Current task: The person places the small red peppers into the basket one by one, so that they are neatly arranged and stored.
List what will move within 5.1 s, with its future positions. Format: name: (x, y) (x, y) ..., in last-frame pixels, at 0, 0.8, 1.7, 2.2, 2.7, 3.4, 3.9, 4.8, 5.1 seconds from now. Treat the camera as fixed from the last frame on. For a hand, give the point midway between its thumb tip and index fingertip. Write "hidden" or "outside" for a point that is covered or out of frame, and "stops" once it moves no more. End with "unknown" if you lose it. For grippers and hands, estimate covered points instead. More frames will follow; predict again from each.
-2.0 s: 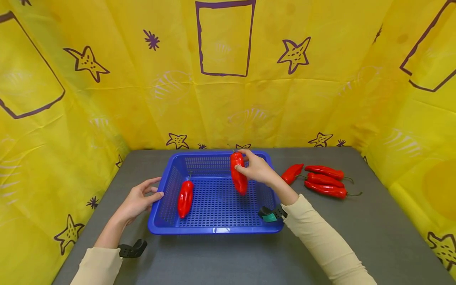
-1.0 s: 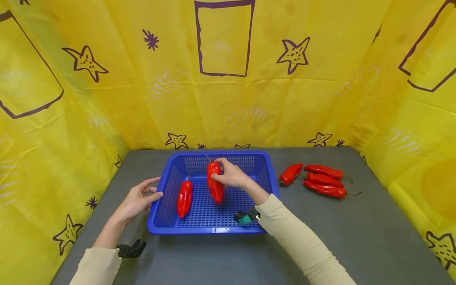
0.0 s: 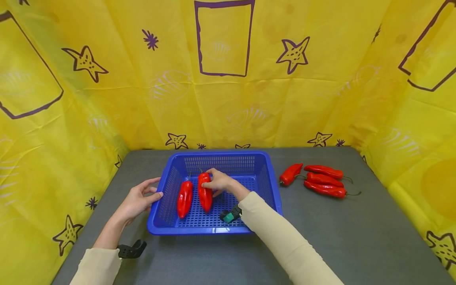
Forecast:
red pepper: (205, 192) (202, 196) (197, 198) stops
right hand: (201, 180) (198, 185) (196, 187) (196, 187) (198, 185) (199, 176) (202, 167) (251, 160) (269, 163)

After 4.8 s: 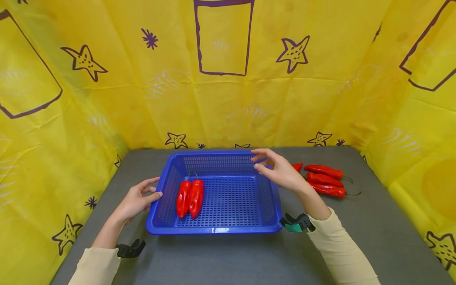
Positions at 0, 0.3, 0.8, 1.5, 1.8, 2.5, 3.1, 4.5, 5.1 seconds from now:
red pepper: (327, 190) (327, 190) (327, 190) (327, 190) (325, 189) (325, 189) (326, 191) (330, 196) (331, 200)
right hand: (251, 160) (269, 163) (300, 166) (343, 187) (346, 193) (346, 190) (343, 186) (342, 186) (340, 189)

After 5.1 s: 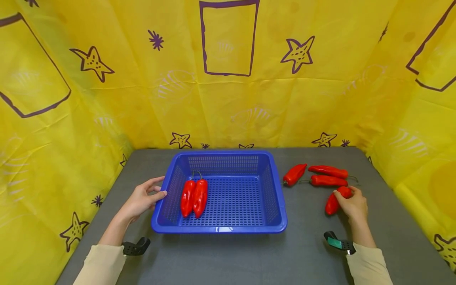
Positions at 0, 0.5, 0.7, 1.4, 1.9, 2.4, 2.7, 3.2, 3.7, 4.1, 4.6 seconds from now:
red pepper: (336, 200) (336, 200) (335, 200) (334, 195) (326, 186) (313, 176) (307, 172) (291, 164) (273, 164) (264, 165) (249, 170)
right hand: (345, 190) (344, 189) (344, 189) (343, 183) (332, 173) (318, 162) (310, 156) (293, 147) (272, 148) (262, 150) (244, 155)

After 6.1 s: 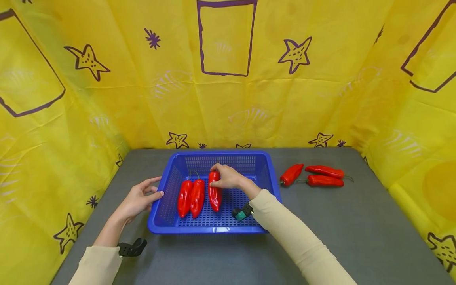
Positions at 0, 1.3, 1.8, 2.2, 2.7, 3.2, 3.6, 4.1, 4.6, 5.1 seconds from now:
right hand: (208, 179) (204, 186) (205, 184) (208, 179) (211, 170) (231, 158) (253, 154) (292, 153) (312, 159) (319, 168)

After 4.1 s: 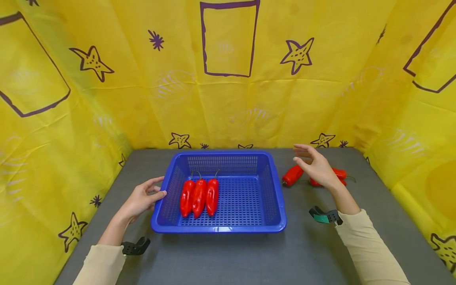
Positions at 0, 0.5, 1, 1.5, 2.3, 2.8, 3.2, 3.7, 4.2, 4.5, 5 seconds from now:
red pepper: (318, 182) (318, 182) (318, 182) (325, 181) (325, 180) (324, 179) (321, 177) (304, 167) (279, 163) (263, 164) (247, 172)
right hand: (294, 153) (314, 159) (321, 168) (324, 175) (320, 179) (319, 180) (315, 177) (298, 164) (274, 158) (258, 155) (240, 165)

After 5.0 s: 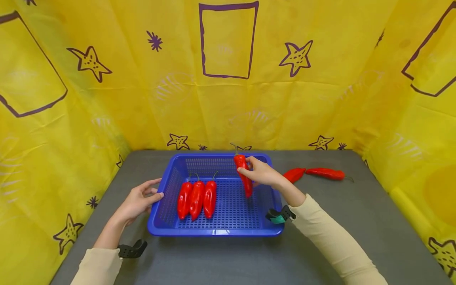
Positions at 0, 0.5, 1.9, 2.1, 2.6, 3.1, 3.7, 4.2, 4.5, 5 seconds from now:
red pepper: (244, 175) (234, 184) (226, 194) (226, 195) (225, 196) (223, 198) stops
right hand: (238, 167) (228, 177) (223, 189) (222, 190) (223, 192) (223, 194) (224, 195) (225, 195) (223, 193) (222, 192)

